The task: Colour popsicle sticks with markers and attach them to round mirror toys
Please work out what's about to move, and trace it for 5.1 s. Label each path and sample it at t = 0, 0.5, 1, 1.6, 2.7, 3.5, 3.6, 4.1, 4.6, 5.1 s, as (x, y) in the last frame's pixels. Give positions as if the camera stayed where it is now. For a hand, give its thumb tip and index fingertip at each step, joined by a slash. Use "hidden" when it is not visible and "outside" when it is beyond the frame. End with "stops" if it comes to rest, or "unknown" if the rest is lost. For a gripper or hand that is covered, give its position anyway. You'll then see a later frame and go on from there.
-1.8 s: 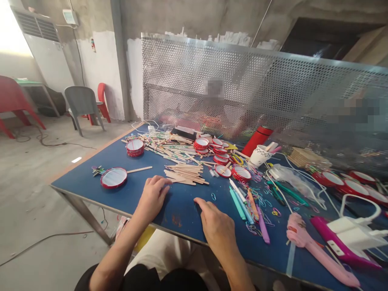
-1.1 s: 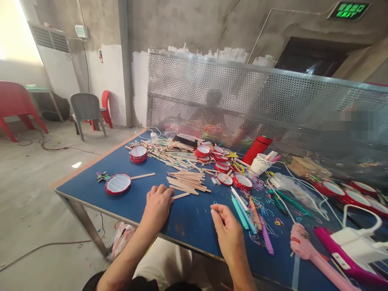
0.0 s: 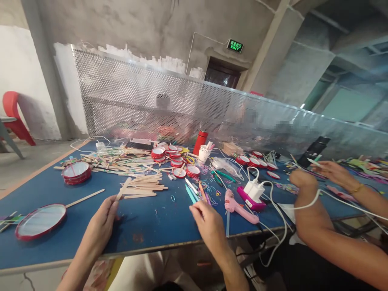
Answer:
wooden popsicle stick: (121, 192) (135, 206) (146, 223) (149, 225) (141, 213) (143, 214) (143, 214) (141, 215) (138, 216) (145, 216)
purple marker: (210, 202) (211, 198) (192, 207) (172, 222) (170, 221) (171, 221) (171, 221) (172, 222) stops
left hand: (120, 202)/(121, 202) (140, 210)/(137, 222) (148, 223)/(148, 228) (150, 228)/(150, 235) (140, 208)/(146, 223) (143, 217)/(141, 228) (143, 216)/(142, 228) (143, 214)/(141, 225) (142, 213)/(147, 219) (144, 218)/(147, 227)
right hand: (193, 204)/(192, 212) (214, 203)/(211, 195) (185, 216)/(192, 199) (170, 214)/(168, 213) (169, 214)/(168, 211) (170, 214)/(170, 211) (170, 214)/(170, 211) (170, 216)/(170, 213) (171, 219)/(170, 215) (171, 219)/(170, 214)

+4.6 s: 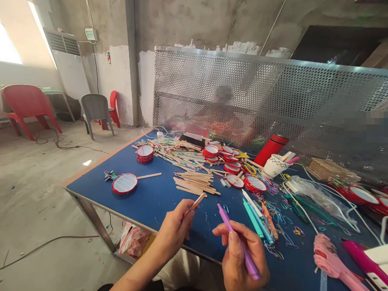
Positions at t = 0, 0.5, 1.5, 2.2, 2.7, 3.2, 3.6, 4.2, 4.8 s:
wooden popsicle stick: (192, 208) (199, 211) stops
purple marker: (238, 241) (238, 241) (222, 241) (219, 237) stops
left hand: (197, 207)/(199, 214) (198, 213)/(199, 223) (198, 218)/(195, 227) stops
right hand: (233, 231)/(230, 224) (232, 231)/(229, 224) (213, 230)/(215, 224) (211, 228)/(212, 221) stops

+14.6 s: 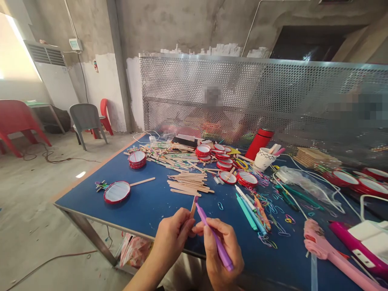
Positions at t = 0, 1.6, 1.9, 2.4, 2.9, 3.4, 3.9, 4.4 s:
purple marker: (214, 237) (238, 218) stops
teal marker: (246, 213) hidden (254, 210) (219, 233) (209, 239) (212, 240) (210, 237) (212, 239)
left hand: (191, 219)/(189, 230) (189, 213)/(185, 222) (193, 218)/(190, 226) (193, 220)/(188, 231) stops

